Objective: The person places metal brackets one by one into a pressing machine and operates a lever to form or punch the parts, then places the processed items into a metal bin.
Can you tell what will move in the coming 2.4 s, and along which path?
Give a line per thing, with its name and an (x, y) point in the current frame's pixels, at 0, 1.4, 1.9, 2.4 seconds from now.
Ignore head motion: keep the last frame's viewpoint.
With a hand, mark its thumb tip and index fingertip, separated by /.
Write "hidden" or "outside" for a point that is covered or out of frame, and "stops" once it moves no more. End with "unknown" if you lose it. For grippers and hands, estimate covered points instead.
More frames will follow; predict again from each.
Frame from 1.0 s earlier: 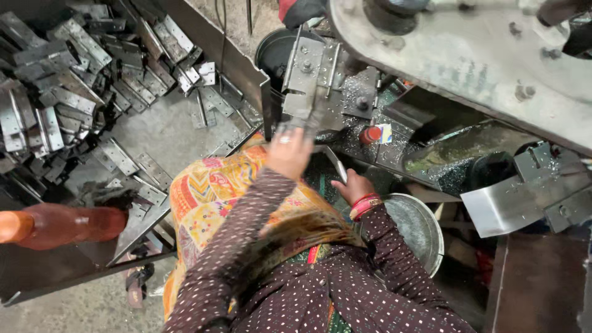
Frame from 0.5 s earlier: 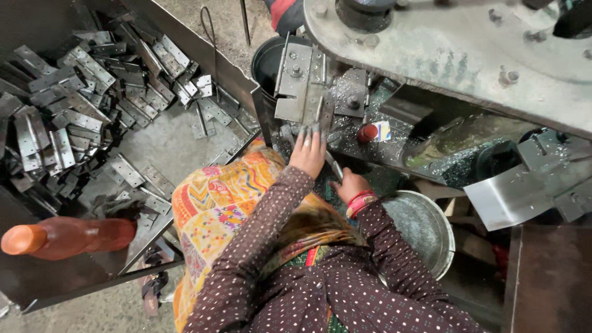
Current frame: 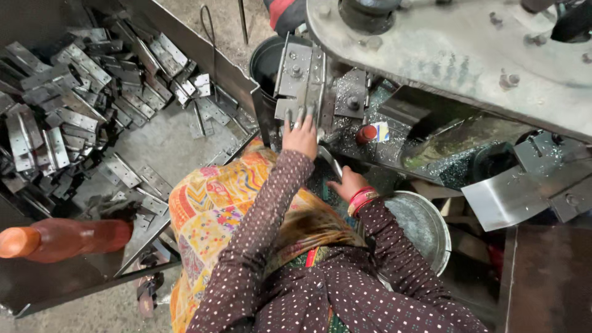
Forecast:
flat steel hinge bracket: (312, 100) (315, 76) stops
left hand: (312, 136)/(311, 124) (321, 111)/(316, 102) (313, 102)/(313, 95) (315, 113)/(314, 104)

